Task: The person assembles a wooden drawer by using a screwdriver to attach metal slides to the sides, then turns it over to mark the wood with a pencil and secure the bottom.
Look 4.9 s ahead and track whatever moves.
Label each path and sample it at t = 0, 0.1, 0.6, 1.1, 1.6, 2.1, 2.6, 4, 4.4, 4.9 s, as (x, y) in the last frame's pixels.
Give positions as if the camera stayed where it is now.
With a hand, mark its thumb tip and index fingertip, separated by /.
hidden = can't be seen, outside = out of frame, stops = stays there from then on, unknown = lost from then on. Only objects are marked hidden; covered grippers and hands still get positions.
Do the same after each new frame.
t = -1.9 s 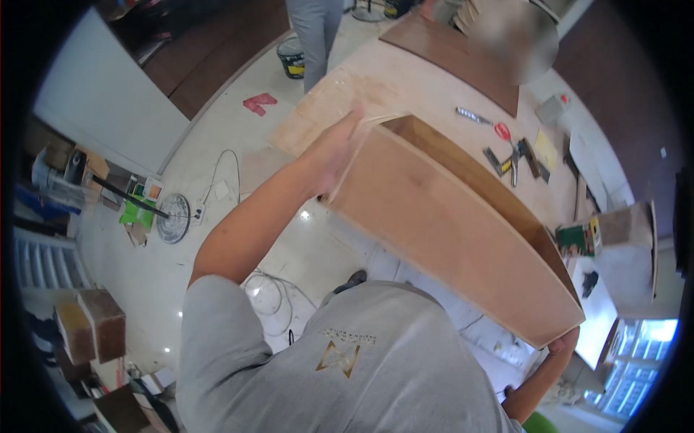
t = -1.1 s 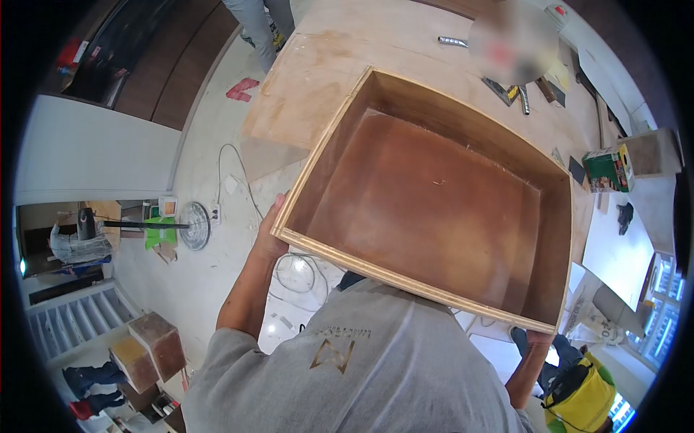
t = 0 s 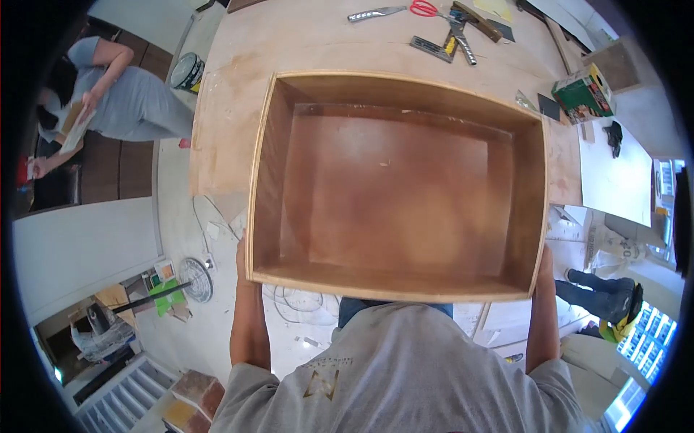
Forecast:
wooden drawer: (397, 186) (399, 163) (396, 119) (394, 126) (406, 127) (397, 127) (362, 111) (400, 139) stops
black and orange screwdriver: hidden hidden (539, 151) (539, 151) (539, 151) (539, 151) (539, 151) (540, 148) (557, 238) (497, 301)
black metal drawer slide: hidden hidden hidden hidden hidden (507, 144) (453, 187) (444, 196) stops
left hand: (243, 229)/(262, 219) (242, 208)/(259, 196) (240, 179)/(248, 172) (397, 262)/(400, 264) (496, 215)/(469, 215) (484, 215)/(464, 217) (386, 230)/(360, 233) (513, 265)/(505, 262) (555, 241)/(544, 231) (505, 294)/(493, 295)
right hand: (530, 237)/(521, 231) (533, 216)/(523, 211) (521, 174)/(514, 168) (562, 151)/(560, 139) (554, 127)/(556, 113) (516, 66)/(513, 60) (511, 104)/(510, 98) (534, 133)/(540, 136) (549, 210)/(547, 208) (468, 275)/(470, 275)

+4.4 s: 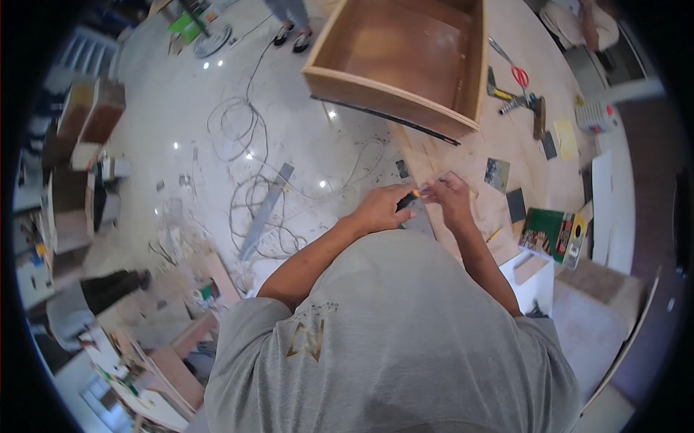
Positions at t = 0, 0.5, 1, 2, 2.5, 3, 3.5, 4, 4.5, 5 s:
black and orange screwdriver: (415, 195) (316, 194) (307, 161) (303, 151) (295, 152) (291, 156) (294, 176) (300, 191) (366, 192) (395, 187)
left hand: (410, 208)/(411, 187) (326, 211)/(319, 203) (312, 180)/(306, 177) (295, 168)/(305, 167) (290, 173)/(300, 173) (294, 169)/(298, 167) (295, 194)/(297, 190) (309, 211)/(311, 206) (373, 216)/(371, 207) (403, 211)/(399, 204)
right hand: (432, 180)/(433, 184) (328, 145)/(329, 148) (318, 115)/(317, 116) (313, 119)/(311, 120) (303, 117)/(305, 122) (323, 94)/(316, 98) (324, 97)/(315, 100) (337, 142)/(335, 146) (484, 181)/(485, 181) (446, 164)/(451, 159)

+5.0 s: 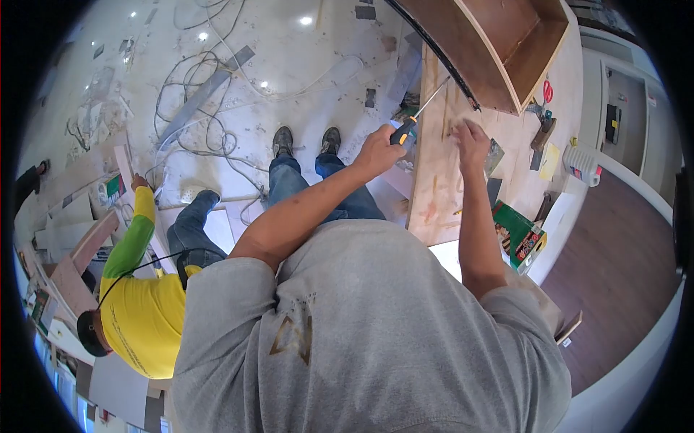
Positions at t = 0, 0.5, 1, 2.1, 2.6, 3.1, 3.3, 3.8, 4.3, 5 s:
wooden drawer: (499, 41) (490, 28) (478, 20) stops
black and orange screwdriver: (412, 120) (393, 104) (371, 77) (383, 90) (390, 96) (413, 129) (419, 134) (419, 128) (415, 120) (418, 121)
left hand: (402, 149)/(396, 138) (386, 135)/(378, 122) (366, 110)/(360, 96) (367, 121)/(359, 101) (370, 126)/(366, 111) (396, 153)/(389, 146) (406, 160)/(398, 152) (409, 155)/(402, 144) (402, 146)/(396, 126) (402, 127)/(402, 133)
right hand: (465, 124)/(467, 121) (495, 72)/(513, 81) (434, 61)/(442, 60) (414, 57)/(409, 58) (422, 65)/(417, 67) (443, 98)/(438, 101) (445, 102)/(440, 104) (443, 93)/(439, 96) stops

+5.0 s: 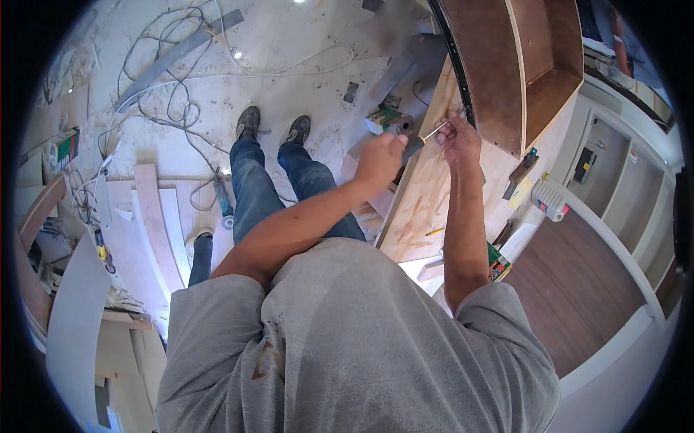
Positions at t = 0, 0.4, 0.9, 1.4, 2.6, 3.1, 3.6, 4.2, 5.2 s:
black and orange screwdriver: (422, 140) (422, 139) (423, 142) (424, 143) (427, 140) (426, 139) (425, 137) (423, 134) (369, 133)
left hand: (404, 143)/(401, 148) (400, 148)/(397, 150) (394, 148)/(399, 159) (388, 150)/(394, 159) (392, 149)/(401, 161) (390, 155)/(391, 161) (387, 148)/(394, 156) (397, 150)/(394, 142) (346, 144)/(341, 136)
right hand: (453, 111)/(449, 116) (453, 110)/(450, 115) (440, 124)/(434, 126) (438, 122)/(440, 130) (443, 127)/(440, 127) (438, 121)/(439, 126) (441, 118)/(443, 127) (445, 120)/(446, 130) (415, 99)/(412, 90)

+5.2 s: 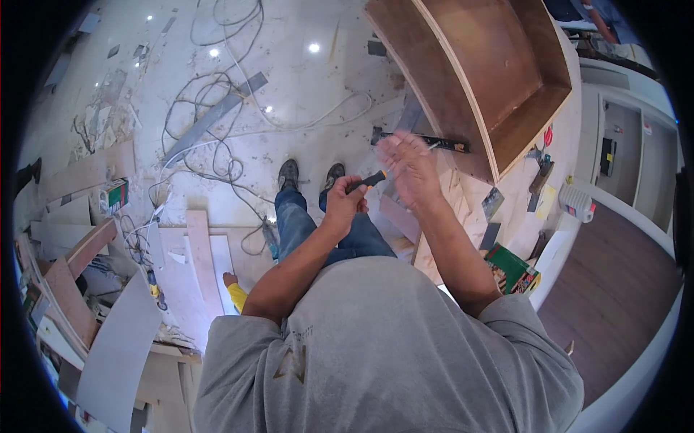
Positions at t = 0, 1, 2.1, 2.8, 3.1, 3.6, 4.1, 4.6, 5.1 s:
black and orange screwdriver: (383, 175) (388, 180) (386, 178) (384, 177) (386, 178) (384, 179) (374, 194) (465, 233) (471, 212)
black metal drawer slide: (425, 141) (423, 138) (420, 138) (419, 139) (419, 139) (419, 140) (412, 156) (450, 218) (465, 213)
left hand: (365, 187)/(361, 180) (360, 188)/(362, 191) (356, 185)/(362, 189) (354, 184)/(360, 189) (354, 184)/(361, 187) (353, 185)/(360, 190) (349, 199)/(357, 201) (450, 229)/(436, 238) (465, 216)/(453, 221)
right hand: (402, 145)/(401, 137) (408, 128)/(408, 126) (406, 126)/(404, 123) (405, 127)/(404, 125) (407, 127)/(404, 126) (407, 128)/(404, 126) (399, 146)/(395, 145) (468, 216)/(459, 216) (481, 219)/(482, 222)

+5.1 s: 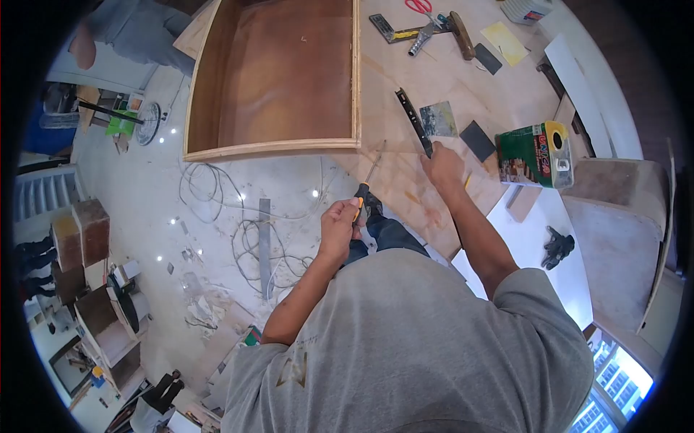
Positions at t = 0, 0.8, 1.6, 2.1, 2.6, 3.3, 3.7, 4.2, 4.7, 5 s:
black and orange screwdriver: (364, 186) (381, 144) (378, 157) (372, 199) (353, 228) (290, 267) (271, 276) (315, 253) (380, 161) (410, 136)
black metal drawer slide: (430, 154) (470, 139) stops
left hand: (355, 199)/(360, 207) (385, 170)/(372, 163) (383, 184)/(368, 176) (363, 217)/(358, 208) (344, 247)/(341, 238) (298, 288)/(294, 278) (285, 289)/(282, 285) (316, 270)/(314, 264) (382, 184)/(374, 175) (392, 173)/(384, 159)
right hand: (423, 155)/(435, 151) (469, 135)/(477, 128) (414, 122)/(412, 122) (409, 128)/(408, 125) (421, 189)/(417, 190) (347, 217)/(345, 220) (335, 215)/(334, 218) (394, 214)/(394, 215) (471, 195)/(483, 194) (470, 194)/(479, 197)

